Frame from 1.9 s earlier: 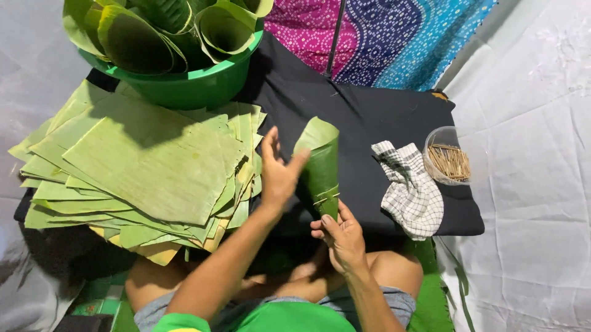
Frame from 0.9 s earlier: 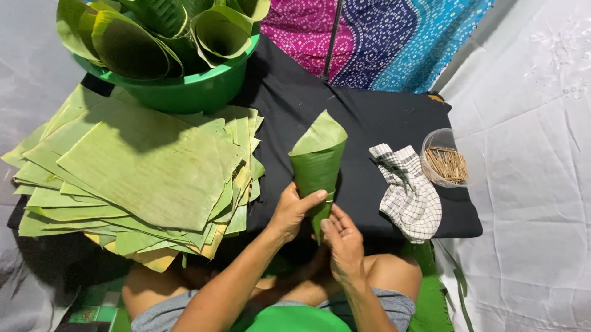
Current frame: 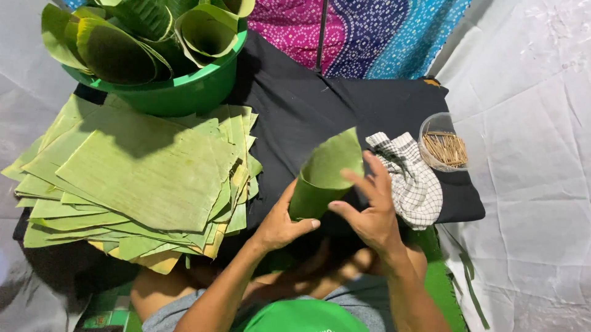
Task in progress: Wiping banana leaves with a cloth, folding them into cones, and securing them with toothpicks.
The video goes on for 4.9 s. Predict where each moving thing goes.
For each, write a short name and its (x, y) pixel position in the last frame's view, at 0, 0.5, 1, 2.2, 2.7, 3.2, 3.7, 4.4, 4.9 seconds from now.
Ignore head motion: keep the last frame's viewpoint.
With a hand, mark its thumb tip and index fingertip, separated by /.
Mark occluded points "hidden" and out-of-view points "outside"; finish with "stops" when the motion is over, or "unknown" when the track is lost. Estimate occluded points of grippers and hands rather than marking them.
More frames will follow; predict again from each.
rolled banana leaf cone: (323, 180) (330, 195) (329, 206) (343, 184) (345, 176) (346, 202) (336, 217) (327, 232) (327, 218)
left hand: (320, 225)/(309, 175) (306, 230)/(309, 183) (293, 226)/(307, 190) (297, 207)/(306, 180) (325, 227)/(321, 223) (306, 214)/(307, 183) (305, 214)/(303, 187) (308, 224)/(313, 208) (310, 217)/(311, 193)
right hand: (328, 204)/(343, 172) (353, 190)/(354, 170) (367, 181)/(377, 161) (364, 176)/(354, 164) (332, 202)/(345, 171) (330, 215)/(334, 185) (334, 216)/(332, 181) (324, 223)/(328, 203) (319, 218)/(329, 188)

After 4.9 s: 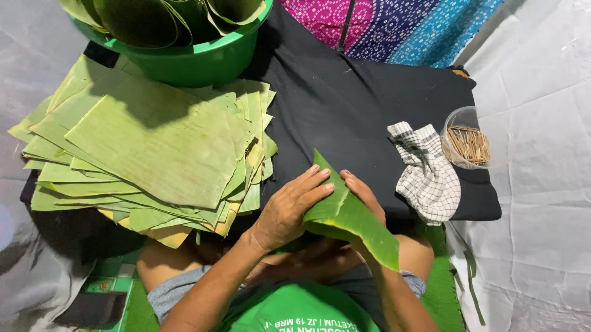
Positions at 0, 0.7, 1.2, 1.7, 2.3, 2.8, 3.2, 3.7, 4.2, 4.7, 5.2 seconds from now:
rolled banana leaf cone: (345, 210) (351, 164) (321, 141) (224, 2) outside outside outside stops
banana leaf sheet: (160, 147) (160, 147) (160, 147) (160, 147) (160, 147) (160, 147) (160, 147) (160, 147) (160, 147) (160, 147) (177, 143)
left hand: (329, 208)/(334, 183) (310, 206)/(309, 161) (285, 197)/(278, 146) (223, 84)/(170, 11) outside outside (236, 44)/(240, 29) (189, 134)/(178, 122) (187, 134)/(177, 118) (189, 128)/(179, 115) (113, 127)/(101, 110)
right hand: (336, 209)/(349, 180) (349, 206)/(352, 188) (327, 185)/(328, 161) (258, 92)/(254, 53) outside (268, 18)/outside (278, 56)/(292, 6) (278, 161)/(277, 153) (277, 163)/(276, 155) (274, 153)/(273, 141) (259, 147)/(265, 141)

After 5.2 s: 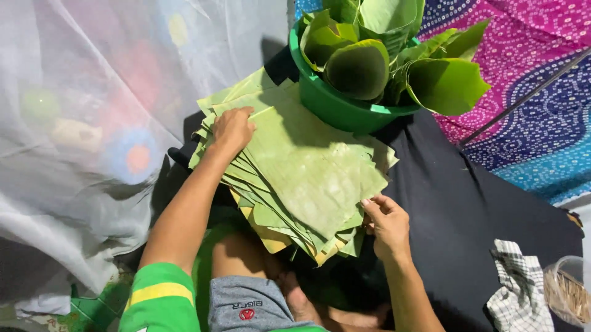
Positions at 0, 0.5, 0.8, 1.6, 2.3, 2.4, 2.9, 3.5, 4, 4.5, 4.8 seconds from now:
banana leaf sheet: (309, 166) (317, 176) (367, 199) (437, 254) (446, 258) (464, 261) (466, 265) (448, 262) (466, 267) (474, 271) (460, 269)
white checkered cloth: (520, 290) (520, 290) (520, 290) (511, 305) (516, 265) (460, 251) (427, 251) (500, 289) (531, 294) outside (420, 259)
left hand: (253, 126)/(252, 110) (250, 148)/(248, 137) (292, 185)/(296, 168) (369, 235)/(372, 223) (386, 248)/(387, 231) (385, 246)/(387, 227) (377, 249)/(382, 227) (367, 247)/(383, 236) (390, 254)/(395, 256) (397, 215)/(396, 218) (384, 229)/(384, 218)
right hand: (364, 200)/(368, 197) (381, 194)/(382, 193) (433, 212)/(438, 209) (489, 312)/(510, 290) (547, 276)/(568, 261) (467, 250)/(475, 239) (399, 234)/(408, 218) (484, 261)/(493, 250) (554, 297)/(556, 283) outside (422, 240)/(426, 229)

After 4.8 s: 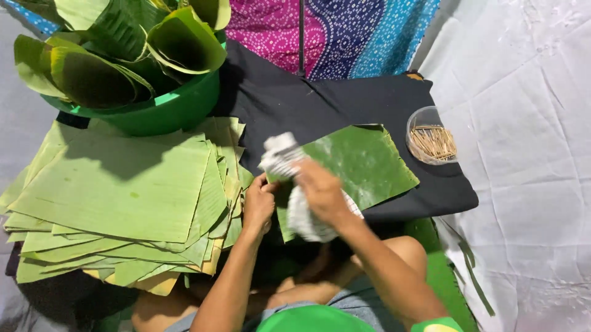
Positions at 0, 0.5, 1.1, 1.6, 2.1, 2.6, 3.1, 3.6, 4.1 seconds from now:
banana leaf sheet: (344, 173) (325, 182) (343, 172) (328, 179) (336, 167) (338, 165) (345, 159) (327, 178) (321, 183)
white checkered cloth: (307, 191) (360, 153) (304, 195) (367, 165) (504, 166) (308, 193) (329, 190) (374, 179) (355, 167)
left hand: (276, 184)/(273, 174) (273, 190)/(268, 176) (275, 191)/(270, 178) (269, 187)/(268, 174) (297, 207)/(315, 206) (289, 225)/(298, 223) (295, 229)/(306, 214) (297, 228)/(303, 218) (297, 230)/(303, 220)
right hand: (294, 176)/(292, 165) (333, 151)/(337, 135) (272, 203)/(277, 174) (369, 142)/(370, 143) (488, 174)/(504, 148) (287, 202)/(282, 185) (303, 199)/(301, 174) (348, 173)/(361, 151) (325, 166)/(328, 144)

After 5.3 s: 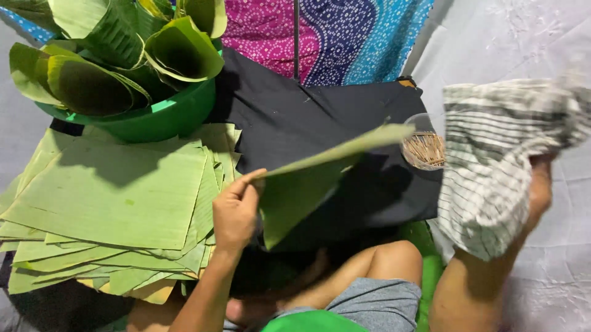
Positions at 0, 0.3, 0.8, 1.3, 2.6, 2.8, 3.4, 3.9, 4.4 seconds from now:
banana leaf sheet: (319, 180) (315, 196) (308, 204) (320, 196) (355, 175) (330, 184) (334, 198) (337, 204) (339, 199)
white checkered cloth: (499, 157) (341, 189) (335, 172) (348, 146) (259, 131) stops
left hand: (253, 188)/(265, 171) (271, 199)/(272, 196) (267, 212)/(265, 202) (271, 214)/(271, 203) (283, 205)/(307, 215) (255, 210)/(276, 212) (315, 251)/(323, 207) (322, 249)/(324, 215) (347, 194)/(340, 174)
right hand: (430, 158)/(433, 147) (349, 179)/(332, 170) (305, 175)/(307, 157) (353, 116)/(353, 112) (425, 143)/(393, 140) (431, 161)/(391, 160) (408, 231)/(400, 215) (395, 217)/(396, 197) (402, 212)/(392, 187)

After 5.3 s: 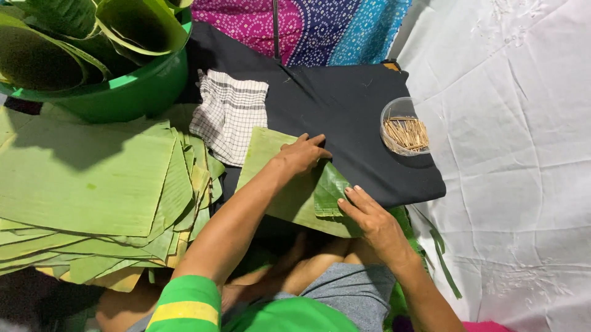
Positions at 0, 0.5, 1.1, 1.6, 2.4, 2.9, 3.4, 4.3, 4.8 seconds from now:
banana leaf sheet: (307, 189) (313, 188) (316, 190) (315, 189) (326, 183) (329, 187) (331, 185) (319, 158) (319, 140)
left hand: (311, 163)/(330, 155) (313, 158)/(331, 154) (316, 160)/(334, 154) (316, 159)/(331, 156) (304, 158)/(313, 153) (305, 161)/(330, 148) (309, 174)/(318, 158) (298, 168)/(286, 147) (321, 195)/(313, 150)
right hand: (361, 216)/(338, 198) (365, 229)/(384, 195) (371, 223)/(384, 199) (386, 204)/(376, 193) (355, 217)/(353, 215) (348, 228)/(352, 227) (364, 225)/(359, 217) (335, 213)/(337, 180) (317, 167)/(328, 149)

